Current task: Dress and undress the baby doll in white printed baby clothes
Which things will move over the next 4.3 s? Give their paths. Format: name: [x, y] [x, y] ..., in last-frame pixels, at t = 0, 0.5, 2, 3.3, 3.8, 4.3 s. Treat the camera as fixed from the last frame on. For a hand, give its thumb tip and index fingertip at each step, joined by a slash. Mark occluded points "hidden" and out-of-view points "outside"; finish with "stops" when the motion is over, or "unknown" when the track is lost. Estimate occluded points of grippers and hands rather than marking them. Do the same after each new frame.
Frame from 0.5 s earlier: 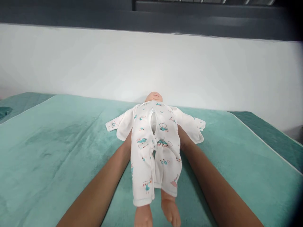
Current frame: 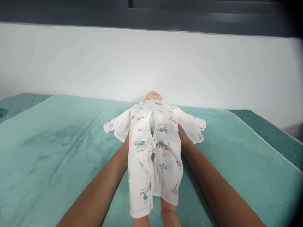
baby doll: [154, 129] [155, 131] [166, 156] [157, 134] [154, 141] [154, 141]
white printed baby pants: [154, 148] [159, 146] [171, 181] [160, 183] stops
white printed baby shirt: [126, 124] [126, 124] [126, 124] [185, 131] [183, 139] [179, 135]
right hand: [165, 125]/[163, 124] [167, 124]/[165, 120] outside [170, 160]/[165, 148] [191, 161]/[186, 158] [195, 132]/[193, 133]

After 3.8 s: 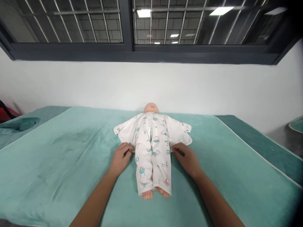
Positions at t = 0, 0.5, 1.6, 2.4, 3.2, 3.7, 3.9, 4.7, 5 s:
white printed baby shirt: [169, 131] [167, 130] [134, 131] [150, 128] [149, 127] [150, 128] [151, 129] stops
left hand: [130, 150]/[134, 152] [124, 143]/[127, 142] [125, 134]/[125, 134] [145, 137]/[147, 138] [141, 140]/[144, 142] [141, 123]/[143, 127] [147, 110]/[149, 111] [150, 109]/[150, 110] [151, 112]/[150, 110]
right hand: [176, 148]/[173, 147] [179, 129]/[179, 130] [160, 118]/[163, 124] [154, 114]/[152, 114] [156, 110]/[156, 110] [157, 114]/[158, 117] [157, 109]/[156, 112] [151, 112]/[151, 112] [151, 115]/[149, 113]

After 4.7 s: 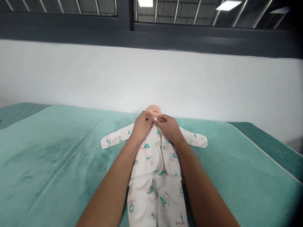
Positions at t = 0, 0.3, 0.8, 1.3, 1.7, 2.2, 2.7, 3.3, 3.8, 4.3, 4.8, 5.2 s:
left hand: [154, 117]/[153, 118] [155, 120]/[154, 118] [153, 127]/[154, 128] [155, 131]/[155, 134] [155, 132]/[156, 136] [155, 133]/[156, 137] [156, 130]/[154, 141] [151, 133]/[151, 140] [156, 140]/[153, 145] [162, 146]/[159, 152] [162, 146]/[156, 155] [162, 147]/[153, 157]
right hand: [155, 122]/[155, 120] [155, 125]/[153, 121] [162, 136]/[162, 138] [161, 130]/[159, 132] [161, 133]/[158, 131] [160, 133]/[157, 132] [157, 136]/[155, 134] [153, 142]/[155, 131] [165, 150]/[164, 154] [168, 146]/[165, 146] [166, 146]/[163, 148] [165, 154]/[162, 151]

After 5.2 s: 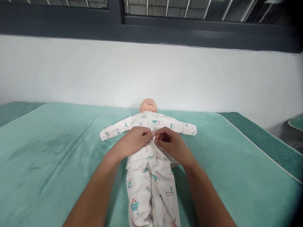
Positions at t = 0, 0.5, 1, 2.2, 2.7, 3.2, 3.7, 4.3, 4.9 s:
left hand: [154, 134]/[147, 143] [154, 135]/[150, 143] [154, 135]/[150, 142] [153, 134]/[147, 141] [153, 135]/[149, 140] [151, 133]/[150, 139] [147, 121]/[150, 120] [142, 121]/[144, 115] [98, 134]/[103, 123]
right hand: [157, 139]/[155, 137] [155, 143]/[155, 134] [155, 140]/[155, 134] [157, 136]/[155, 133] [159, 133]/[157, 132] [157, 134]/[156, 132] [164, 129]/[163, 121] [159, 137]/[159, 124] [201, 129]/[200, 126]

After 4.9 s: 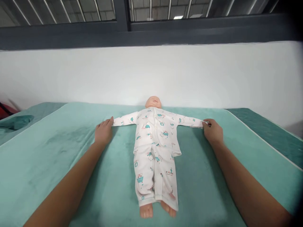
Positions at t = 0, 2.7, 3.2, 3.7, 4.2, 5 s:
crumpled white baby clothes with green print: hidden hidden [112, 184] [210, 146] [228, 163] [228, 163]
right hand: [203, 123]/[202, 121] outside unknown

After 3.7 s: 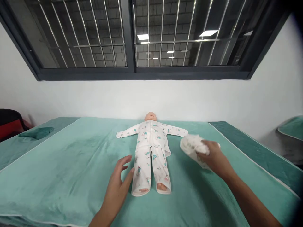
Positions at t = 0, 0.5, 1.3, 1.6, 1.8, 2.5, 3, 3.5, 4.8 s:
white printed baby shirt: [152, 135] [152, 135] [152, 139] [152, 139] [152, 138] [151, 137] [152, 137] [151, 134] [141, 133]
crumpled white baby clothes with green print: [196, 149] [211, 163] stops
left hand: [132, 167]/[131, 156] [146, 123]/[150, 121] [147, 122]/[150, 120] [147, 123]/[152, 120] [147, 122]/[152, 121] [148, 127]/[152, 125] [148, 128]/[153, 128] [149, 130]/[152, 125] unknown
right hand: [198, 151]/[199, 142] [158, 125]/[158, 127] [152, 120]/[152, 123] [153, 119]/[153, 121] [155, 119]/[156, 120] [152, 127]/[153, 129] [155, 125]/[155, 127] [151, 134]/[156, 135] [164, 130]/[164, 133]

